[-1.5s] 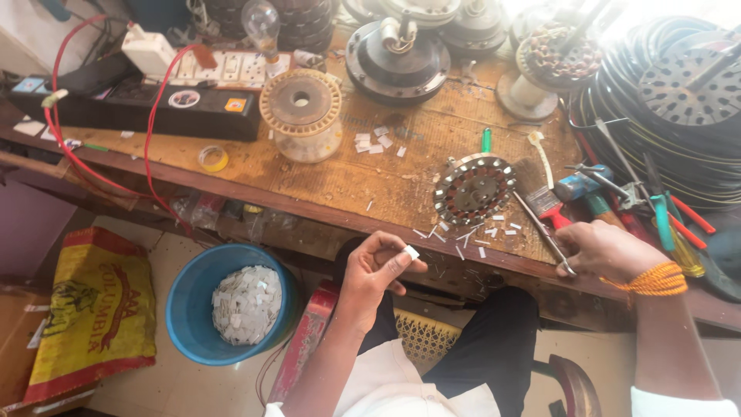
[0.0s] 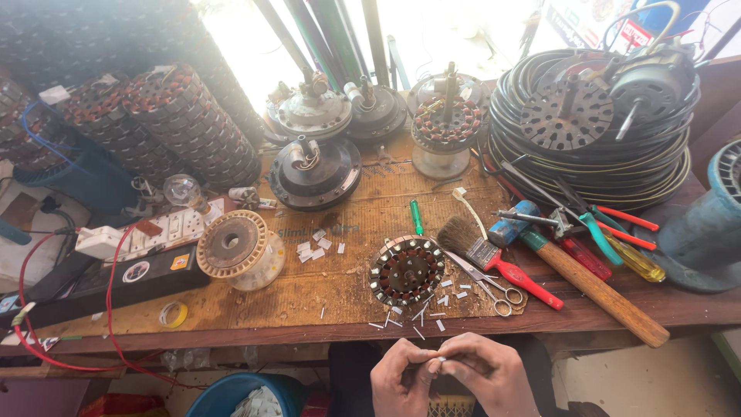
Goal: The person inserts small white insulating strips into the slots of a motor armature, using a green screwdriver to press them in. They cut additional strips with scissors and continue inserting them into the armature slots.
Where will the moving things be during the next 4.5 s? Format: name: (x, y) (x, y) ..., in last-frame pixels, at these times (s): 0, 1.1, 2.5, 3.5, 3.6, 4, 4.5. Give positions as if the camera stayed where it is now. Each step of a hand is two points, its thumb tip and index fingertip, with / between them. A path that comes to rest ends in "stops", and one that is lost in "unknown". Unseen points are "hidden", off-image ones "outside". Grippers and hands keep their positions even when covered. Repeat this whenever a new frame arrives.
copper-wound motor armature with shaft: (408, 271) (408, 271) (408, 271) (408, 271) (408, 271) (408, 271) (419, 283)
small white insulating strip: (441, 359) (449, 352) hidden (444, 379) (447, 375) (482, 345) (450, 314)
left hand: (440, 359)/(435, 357) (442, 354)/(444, 345) (442, 362)/(436, 360) (443, 386)/(435, 377) (445, 382)/(441, 373) (409, 268)/(386, 238) (419, 292)/(409, 250)
right hand: (448, 366)/(447, 351) (456, 355)/(457, 343) (449, 367)/(454, 358) (449, 377)/(447, 380) (454, 372)/(450, 376) (490, 348)/(486, 338) (458, 314)/(460, 310)

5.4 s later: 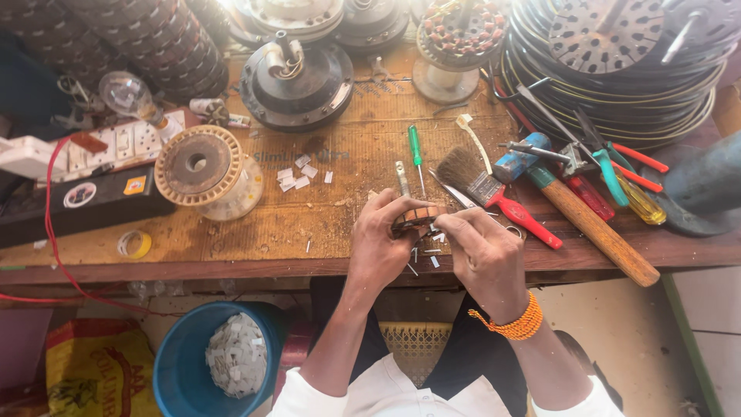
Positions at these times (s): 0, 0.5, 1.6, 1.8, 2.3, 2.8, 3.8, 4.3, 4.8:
copper-wound motor armature with shaft: (417, 219) (418, 223) (434, 227) (437, 225) (434, 224) (437, 223) (422, 218) (416, 245) (421, 255)
left hand: (425, 229)/(429, 206) (425, 237)/(431, 200) (428, 244)/(432, 216) (431, 242)/(430, 214) (432, 242)/(429, 210) (428, 242)/(429, 211) (422, 238)/(410, 219) (410, 262)/(415, 233) (429, 272)/(405, 241)
right hand: (450, 231)/(439, 217) (447, 230)/(447, 218) (467, 246)/(450, 227) (469, 245)/(449, 229) (467, 240)/(446, 226) (459, 238)/(448, 225) (434, 224)/(424, 222) (417, 257)/(434, 230) (428, 265)/(441, 233)

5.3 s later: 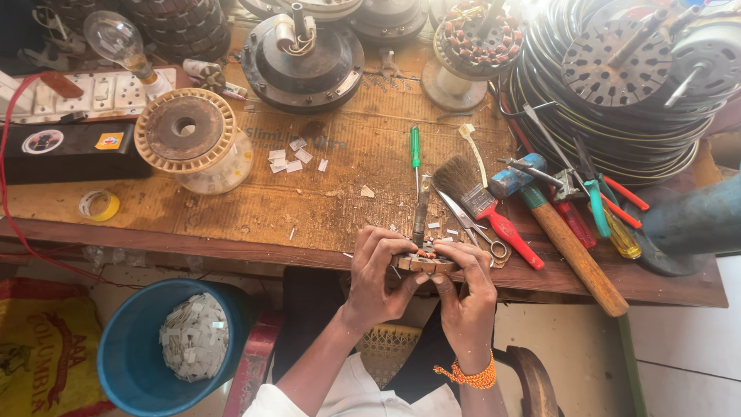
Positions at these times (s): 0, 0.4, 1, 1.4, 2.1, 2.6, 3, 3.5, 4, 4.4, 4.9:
copper-wound motor armature with shaft: (424, 263) (423, 264) (426, 258) (425, 257) (427, 234) (422, 246) (416, 253) (411, 241) (426, 254) (421, 252) (417, 252)
left hand: (431, 276)/(411, 247) (433, 278)/(411, 250) (430, 275)/(414, 250) (432, 273)/(415, 250) (435, 243)/(431, 217) (424, 254)/(417, 226) (421, 268)/(402, 251) (420, 258)/(404, 218) (426, 287)/(420, 253) (423, 286)/(405, 248) (421, 283)/(411, 249)
right hand: (428, 270)/(439, 245) (428, 274)/(440, 252) (431, 274)/(443, 256) (432, 269)/(445, 253) (439, 249)/(461, 227) (436, 260)/(450, 242) (435, 272)/(441, 251) (423, 261)/(442, 228) (434, 265)/(457, 244) (432, 261)/(451, 243) (430, 258)/(446, 240)

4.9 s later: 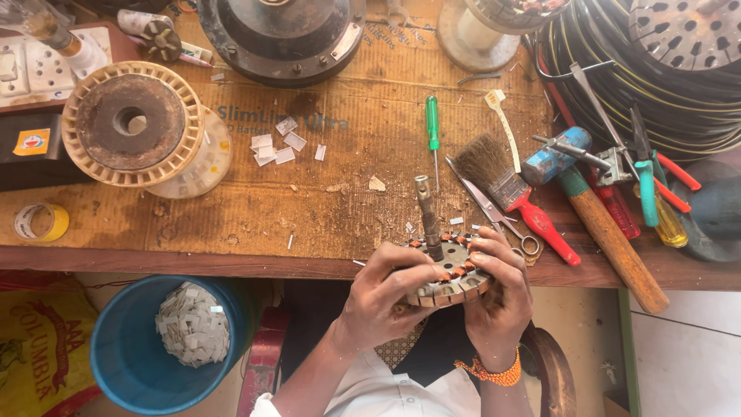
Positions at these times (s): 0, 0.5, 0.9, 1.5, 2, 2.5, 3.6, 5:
copper-wound motor armature with shaft: (440, 270) (434, 274) (432, 277) (433, 284) (436, 282) (441, 282) (427, 255) (437, 245)
green screwdriver: (434, 140) (434, 140) (434, 140) (434, 140) (434, 140) (434, 140) (434, 140) (560, 252)
left hand: (444, 305)/(436, 273) (396, 257)/(397, 242) (409, 226)/(412, 211) (440, 247)/(428, 245) (452, 275)/(418, 262) (438, 261)/(417, 260) (311, 193)/(307, 196) (442, 257)/(441, 225)
right hand: (455, 275)/(477, 256) (452, 280)/(471, 263) (452, 283)/(469, 272) (449, 288)/(466, 276) (449, 288)/(467, 275) (450, 285)/(469, 274) (447, 258)/(469, 231) (548, 269)/(662, 216)

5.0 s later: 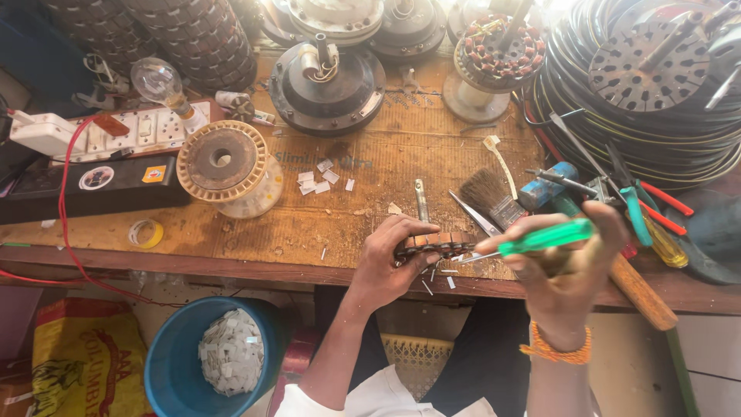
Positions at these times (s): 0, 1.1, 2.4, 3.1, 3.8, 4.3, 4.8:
copper-wound motor armature with shaft: (433, 247) (434, 234) (422, 242) (412, 247) (413, 248) (413, 247) (422, 247)
green screwdriver: (527, 243) (486, 235) (462, 244) (492, 245) (494, 243) (485, 245) (478, 243)
left hand: (438, 258)/(435, 231) (449, 245)/(443, 221) (436, 253)/(434, 226) (418, 260)/(415, 229) (415, 264)/(412, 233) (415, 265)/(412, 233) (433, 257)/(432, 225)
right hand: (511, 251)/(583, 201) (474, 247)/(506, 216) (455, 255)/(476, 225) (489, 252)/(533, 219) (489, 252)/(532, 217) (475, 254)/(517, 223) (469, 252)/(503, 220)

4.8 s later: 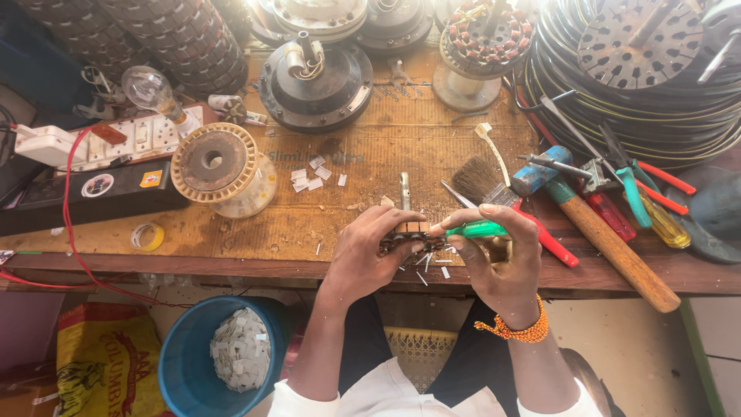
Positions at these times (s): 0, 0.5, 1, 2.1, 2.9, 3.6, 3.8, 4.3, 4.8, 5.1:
copper-wound motor armature with shaft: (410, 237) (402, 267) (421, 291) (370, 235) (369, 232) (371, 232) (374, 236) (407, 237) (404, 238) (396, 234)
green screwdriver: (463, 231) (523, 292) (470, 340) (432, 259) (383, 242) (448, 278) (458, 295) (457, 277) (470, 251) (475, 247)
left hand: (421, 247)/(419, 216) (408, 284)/(382, 237) (426, 333)/(419, 328) (347, 249)/(327, 205) (348, 247)/(320, 207) (357, 245)/(355, 214) (376, 257)/(368, 228) (426, 315)/(406, 261) (350, 316)/(341, 303) (384, 266)/(370, 206)
right hand: (454, 241)/(484, 206) (528, 297)/(535, 267) (468, 318)/(456, 301) (399, 249)/(400, 232) (364, 233)/(367, 223) (416, 267)/(418, 261) (429, 282)/(424, 273) (417, 260)/(442, 231) (438, 236)/(442, 216) (440, 233)/(444, 213)

